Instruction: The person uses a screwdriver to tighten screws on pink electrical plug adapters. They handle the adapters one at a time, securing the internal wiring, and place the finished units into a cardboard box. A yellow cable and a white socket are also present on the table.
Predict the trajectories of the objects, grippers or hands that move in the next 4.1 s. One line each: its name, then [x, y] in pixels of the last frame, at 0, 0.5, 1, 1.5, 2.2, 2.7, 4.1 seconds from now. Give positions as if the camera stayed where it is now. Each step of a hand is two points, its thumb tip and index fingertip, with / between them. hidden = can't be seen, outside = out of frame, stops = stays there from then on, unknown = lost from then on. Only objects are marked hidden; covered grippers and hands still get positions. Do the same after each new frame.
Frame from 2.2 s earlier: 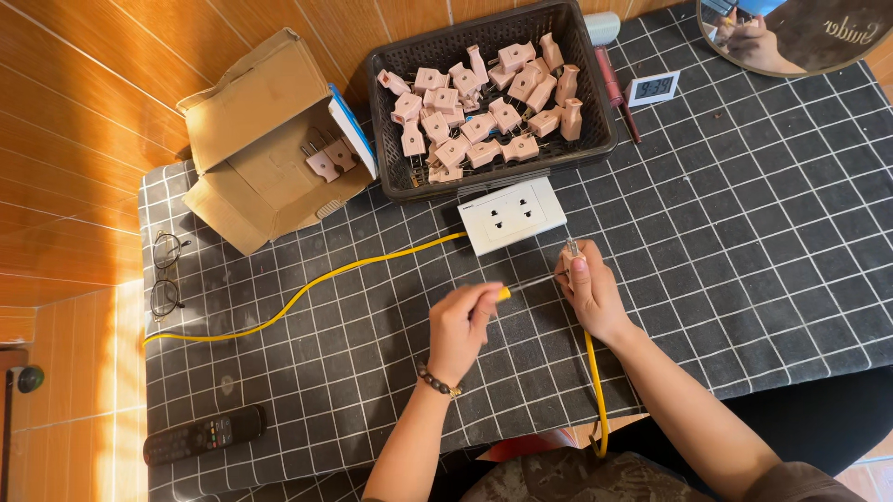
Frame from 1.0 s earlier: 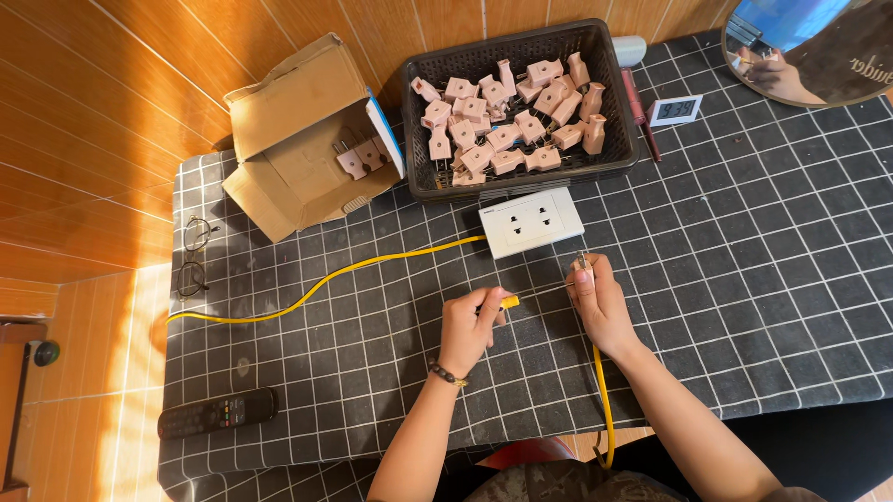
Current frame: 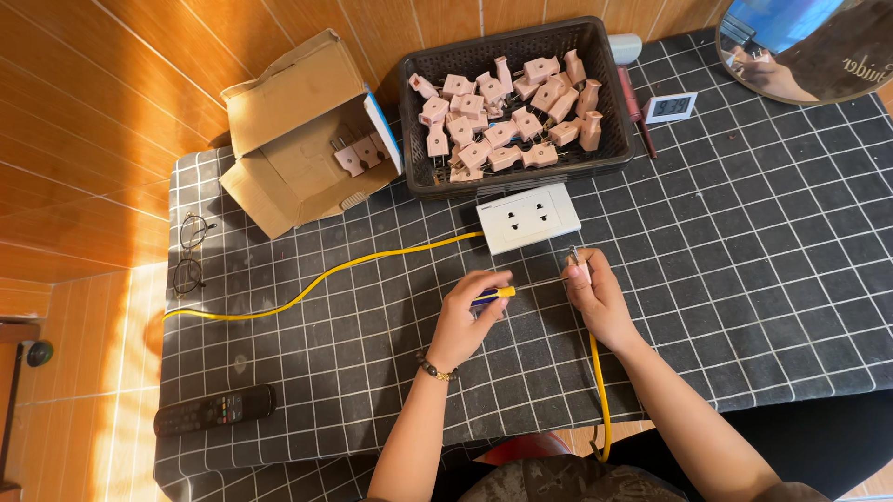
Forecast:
yellow and blue screwdriver: [509, 291] [515, 292] [514, 295] [514, 290] [509, 294] [514, 301] [536, 358]
loose yellow cable: [601, 390] [602, 388] [601, 387] [603, 390] [601, 387] [601, 385] [548, 390]
pink plug body half: [580, 268] [583, 264] [583, 263] [586, 263] [591, 269] [598, 263] [566, 253]
pink plug cover half: [572, 269] [576, 265] [577, 266] [579, 266] [580, 269] [577, 264] [548, 260]
left hand: [504, 298]/[508, 275] [504, 290]/[512, 286] [501, 288]/[509, 289] [512, 296]/[516, 279] [494, 285]/[505, 290] [519, 308]/[526, 293] [550, 355]/[541, 362]
right hand: [575, 267]/[567, 265] [582, 261]/[568, 265] [585, 261]/[567, 266] [584, 259]/[568, 264] [571, 262]/[569, 263] [577, 251]/[573, 243] [555, 275]/[542, 272]

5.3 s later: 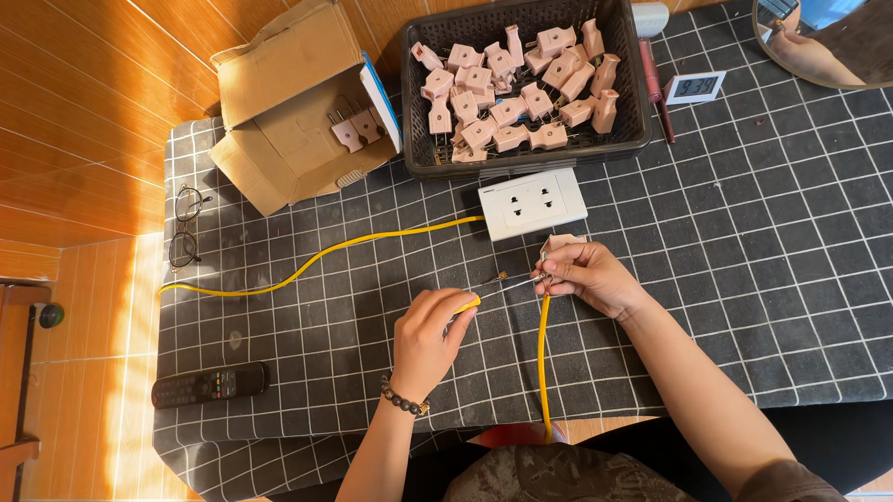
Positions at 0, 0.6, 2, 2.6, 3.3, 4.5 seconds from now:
yellow and blue screwdriver: [476, 301] [475, 302] [474, 303] [541, 340] [489, 347] [472, 264]
loose yellow cable: [541, 370] [542, 372] [541, 372] [543, 376] [512, 378] [658, 204]
metal plug prong: [537, 273] [538, 272] [537, 272] [540, 270] [506, 270] [506, 270]
left hand: [471, 307]/[476, 298] [467, 306]/[474, 299] [463, 306]/[471, 293] [548, 344]/[537, 335] [505, 347]/[498, 344] [484, 260]/[481, 265]
right hand: [545, 263]/[535, 262] [541, 266]/[532, 264] [536, 268]/[529, 265] [540, 266]/[532, 264] [521, 308]/[503, 299] [658, 216]/[656, 199]

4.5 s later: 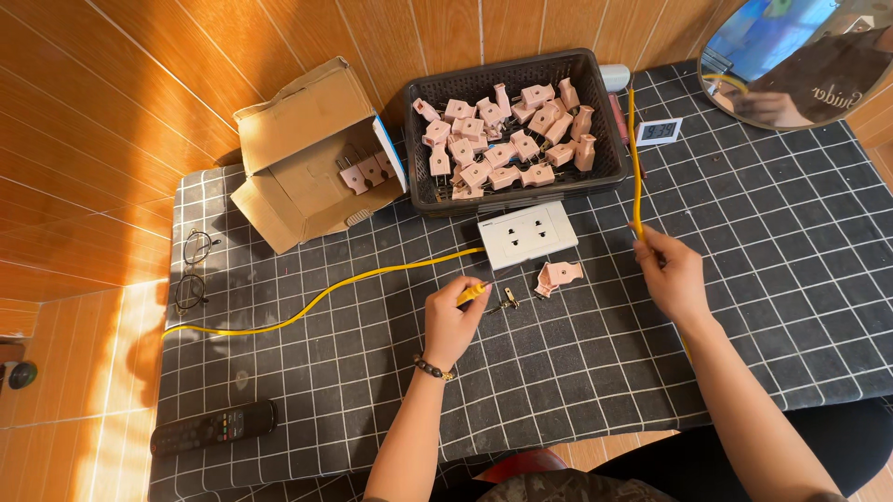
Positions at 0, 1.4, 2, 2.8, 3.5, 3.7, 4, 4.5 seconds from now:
yellow and blue screwdriver: [476, 291] [489, 294] [489, 266] [494, 303] [491, 290] [483, 289] [477, 287] [495, 295]
loose yellow cable: [639, 230] [678, 188] [704, 261] stops
pink plug body half: [564, 272] [564, 272] [561, 270] [555, 275] [560, 249] [552, 255] [534, 277] [526, 291]
metal plug prong: [509, 297] [509, 297] [509, 297] [507, 304] [503, 291] [507, 284] [505, 279] [513, 291]
left hand: [487, 288]/[485, 292] [496, 295]/[493, 291] [492, 272]/[495, 264] [497, 299]/[506, 295] [498, 295]/[496, 289] [499, 285]/[499, 284] [495, 281]/[498, 279] [506, 290]/[512, 286]
right hand: [640, 241]/[637, 227] [645, 225]/[677, 186] [564, 291]/[561, 261] [560, 274]/[554, 284] [565, 248]/[554, 247] [548, 259]/[541, 260] [528, 284]/[527, 284] [517, 304]/[514, 296]

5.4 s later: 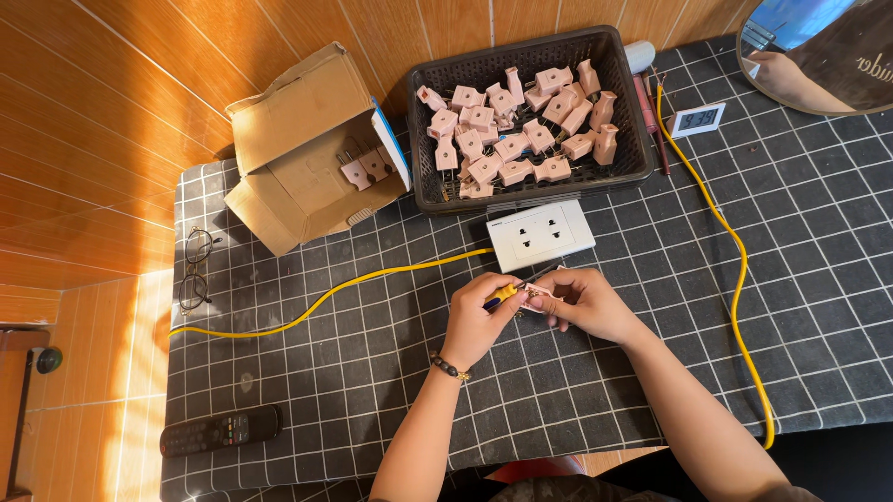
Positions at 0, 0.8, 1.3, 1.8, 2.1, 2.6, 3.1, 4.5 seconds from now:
pink plug body half: [540, 296] [545, 292] [589, 242] [586, 247] [582, 249] stops
metal plug prong: [526, 287] [533, 286] [579, 230] [574, 236] [569, 237] stops
left hand: [522, 292]/[522, 283] [524, 292]/[524, 282] [509, 283]/[500, 258] [519, 293]/[513, 282] [518, 291]/[511, 282] [512, 288]/[511, 279] [506, 285]/[510, 274] [511, 287]/[502, 263]
right hand: [530, 302]/[526, 297] [530, 304]/[525, 293] [580, 245]/[581, 238] [572, 249]/[576, 237] stops

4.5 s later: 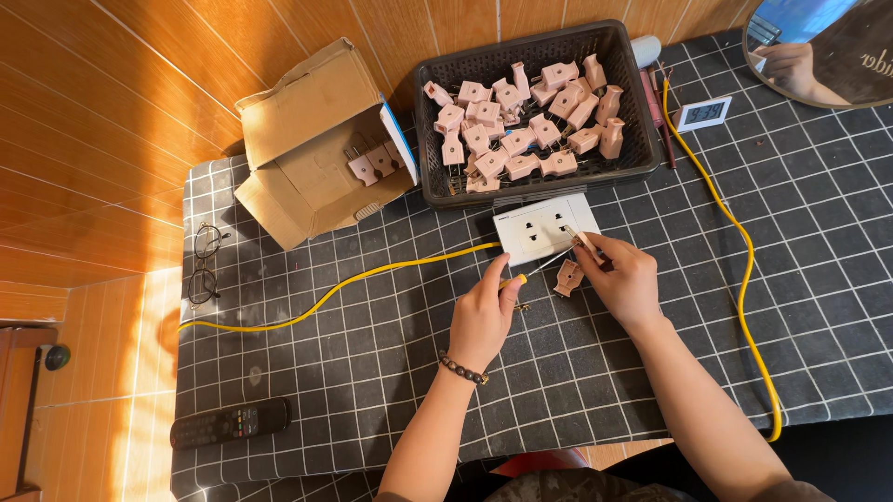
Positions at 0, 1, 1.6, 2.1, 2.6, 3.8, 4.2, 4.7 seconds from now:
yellow and blue screwdriver: [520, 279] [499, 272] [497, 284] [500, 304] [488, 302] [508, 316] stops
pink plug body half: [586, 247] [544, 301] [553, 281] [566, 275] [564, 264] [545, 284] stops
metal plug prong: [572, 234] [524, 294] [538, 270] [558, 263] [555, 247] [530, 273] stops
metal plug prong: [522, 307] [522, 307] [522, 290] [522, 277] [517, 274] [532, 289] stops
left hand: [519, 282]/[509, 258] [497, 276]/[497, 266] [507, 278]/[499, 263] [519, 280]/[522, 270] [510, 273]/[516, 266] [522, 286]/[533, 285] stops
right hand: [578, 248]/[585, 238] [538, 297]/[524, 307] [549, 277]/[533, 292] [568, 271]/[555, 284] [561, 257]/[555, 270] [542, 284]/[531, 288] [538, 300]/[532, 294] [534, 300]/[534, 304]

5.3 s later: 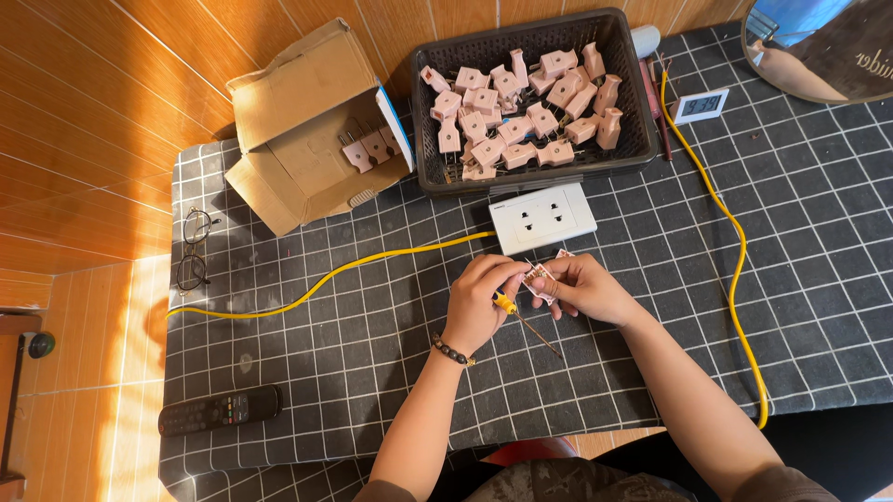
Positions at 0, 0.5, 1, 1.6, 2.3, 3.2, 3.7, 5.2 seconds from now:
yellow and blue screwdriver: [508, 305] [491, 287] [512, 260] [519, 266] [513, 263] [511, 264] [517, 266] hidden
pink plug body half: [539, 280] [554, 258] [580, 232] [582, 234] [579, 238] [572, 239] [576, 240] [595, 224]
metal plug prong: [530, 266] [557, 241] [583, 218] [583, 220] [569, 226] [564, 226] [566, 226] [602, 209]
metal plug prong: [527, 278] [551, 246] [572, 218] [573, 220] [564, 226] [560, 228] [562, 228] [591, 209]
left hand: [519, 272]/[527, 267] [509, 266]/[510, 251] [514, 270]/[509, 252] [521, 271]/[518, 260] [506, 263]/[511, 256] [506, 265]/[510, 258] [514, 269]/[513, 258] [574, 318]/[570, 284]
right hand: [530, 281]/[531, 294] [549, 260]/[542, 265] [573, 236]/[566, 232] [575, 235]/[578, 224] [570, 242]/[577, 230] [568, 243]/[575, 236] [569, 244]/[575, 235] [589, 224]/[583, 223]

